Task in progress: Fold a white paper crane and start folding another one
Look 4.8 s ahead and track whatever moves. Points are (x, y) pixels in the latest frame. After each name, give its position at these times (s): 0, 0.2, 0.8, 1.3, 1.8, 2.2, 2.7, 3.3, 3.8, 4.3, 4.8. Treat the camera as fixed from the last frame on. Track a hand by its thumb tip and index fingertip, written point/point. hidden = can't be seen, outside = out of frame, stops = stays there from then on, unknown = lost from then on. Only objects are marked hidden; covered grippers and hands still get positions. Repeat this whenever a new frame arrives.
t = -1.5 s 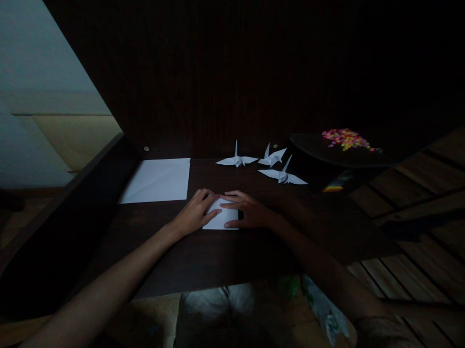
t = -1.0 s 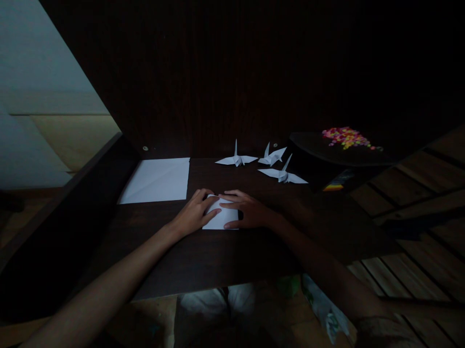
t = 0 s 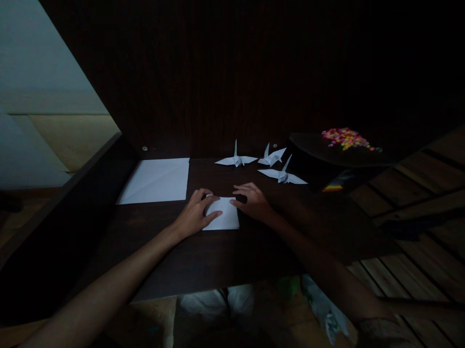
left hand: (221, 212)/(221, 200) (221, 212)/(220, 198) (222, 220)/(216, 194) (223, 214)/(217, 198) (222, 213)/(217, 201) (216, 214)/(212, 197) (211, 208)/(210, 201) (209, 210)/(207, 203) (209, 211)/(207, 201) (210, 210)/(206, 198) (210, 211)/(208, 196)
right hand: (231, 201)/(230, 195) (231, 200)/(230, 196) (228, 204)/(226, 199) (227, 204)/(225, 199) (226, 204)/(225, 206) (227, 206)/(225, 210) (230, 205)/(229, 206) (230, 205)/(229, 207) (227, 214)/(229, 208) (227, 215)/(229, 207) (226, 219)/(229, 207)

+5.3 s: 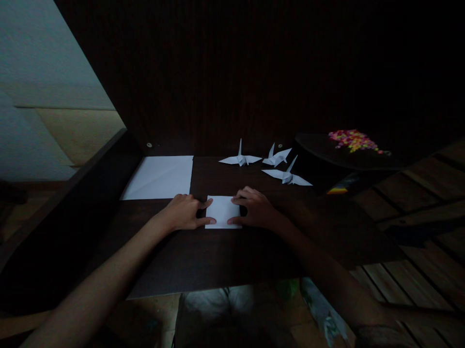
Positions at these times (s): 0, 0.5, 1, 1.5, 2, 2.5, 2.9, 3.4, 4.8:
folded white paper square: (224, 213) (223, 212) (225, 212) (224, 212) (223, 213) (223, 212) (224, 209) (224, 199) (227, 214)
left hand: (215, 221)/(211, 200) (221, 226)/(208, 202) (226, 224)/(208, 199) (226, 224)/(207, 198) (225, 225)/(207, 197) (213, 229)/(207, 195) (214, 226)/(211, 211) (217, 214)/(221, 208) (225, 206)/(224, 206)
right hand: (229, 224)/(232, 208) (229, 229)/(231, 207) (230, 227)/(231, 207) (229, 232)/(227, 210) (234, 232)/(226, 208) (241, 238)/(228, 205) (235, 227)/(228, 212) (233, 211)/(230, 211) (235, 194)/(238, 200)

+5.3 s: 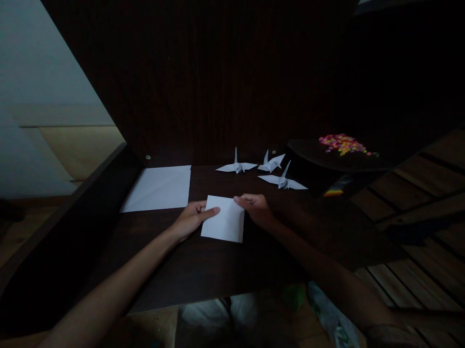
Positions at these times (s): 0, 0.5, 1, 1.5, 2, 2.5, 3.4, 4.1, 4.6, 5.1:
folded white paper square: (223, 218) (222, 216) (221, 218) (223, 222) (221, 228) (225, 231) (231, 235) (232, 236) (233, 238) (234, 233)
left hand: (221, 210)/(222, 210) (221, 211)/(222, 209) (218, 206)/(219, 209) (217, 204)/(219, 207) (219, 206)/(219, 209) (221, 208)/(220, 214) (230, 224)/(229, 225) (228, 227)/(226, 236) (226, 224)/(227, 231) (226, 224)/(225, 229)
right hand: (234, 198)/(238, 209) (232, 201)/(234, 207) (232, 201)/(235, 211) (233, 200)/(241, 214) (229, 209)/(228, 213) (233, 209)/(231, 216) (229, 214)/(229, 217) (231, 210)/(234, 212) (232, 212)/(231, 215) (235, 209)/(234, 211)

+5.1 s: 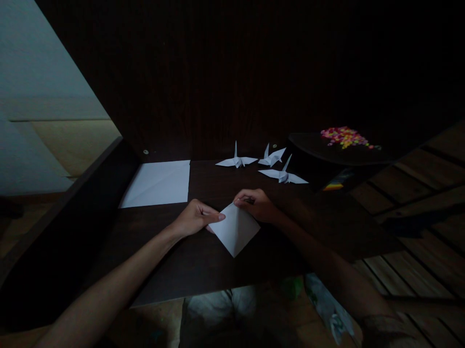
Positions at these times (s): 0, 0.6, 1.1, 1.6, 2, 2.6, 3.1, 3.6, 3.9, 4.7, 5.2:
folded white paper square: (234, 227) (236, 226) (236, 220) (232, 208) (222, 210) (218, 212) (217, 218) (219, 235) (219, 234) (222, 214) (218, 208)
left hand: (226, 219)/(225, 223) (224, 219)/(218, 225) (223, 216)/(218, 220) (219, 208)/(215, 210) (219, 205)/(217, 208) (219, 206)/(216, 206) (217, 200)/(214, 207) (224, 212)/(217, 221) (223, 207)/(212, 220) (223, 213)/(222, 210) (220, 205)/(217, 202)
right hand: (235, 203)/(234, 206) (236, 199)/(236, 204) (237, 194)/(237, 198) (239, 193)/(238, 200) (230, 206)/(227, 195) (231, 204)/(230, 204) (232, 203)/(233, 211) (226, 212)/(228, 217) (227, 212)/(227, 216) (236, 197)/(234, 199) (233, 197)/(234, 203)

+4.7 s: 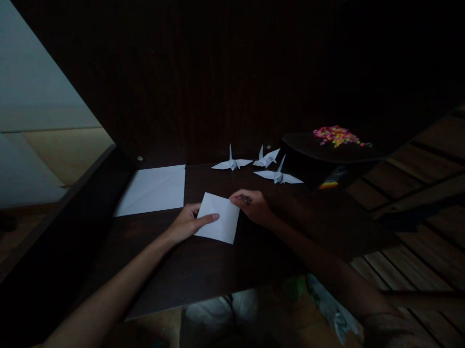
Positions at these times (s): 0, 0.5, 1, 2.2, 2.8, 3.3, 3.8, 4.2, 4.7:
left hand: (219, 217)/(218, 214) (215, 209)/(213, 206) (216, 227)/(216, 205) (212, 216)/(217, 209) (211, 214)/(217, 201) (214, 229)/(218, 219) (219, 230)/(221, 211) (217, 219)/(211, 199) (215, 218)/(214, 203)
right hand: (232, 200)/(230, 202) (228, 200)/(230, 206) (233, 201)/(230, 201) (228, 215)/(220, 206) (228, 211)/(221, 205) (227, 232)/(225, 223) (228, 214)/(219, 208) (228, 213)/(230, 215) (228, 216)/(224, 203)

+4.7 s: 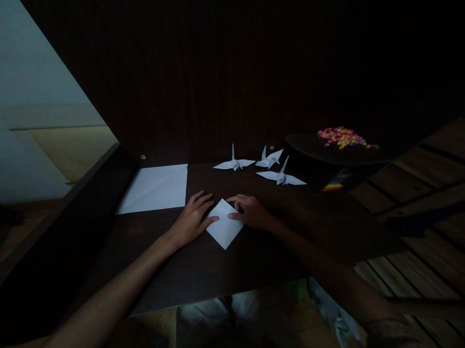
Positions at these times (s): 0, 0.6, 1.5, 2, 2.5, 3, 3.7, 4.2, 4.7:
left hand: (216, 218)/(216, 203) (216, 219)/(222, 215) (217, 218)/(216, 209) (209, 216)/(223, 213) (208, 217)/(225, 210) (210, 216)/(223, 211) (208, 217)/(222, 211) (208, 218)/(222, 212) (204, 215)/(216, 212)
right hand: (230, 216)/(226, 204) (231, 214)/(224, 215) (227, 221)/(226, 212) (227, 221)/(217, 218) (227, 218)/(220, 215) (226, 220)/(218, 217) stops

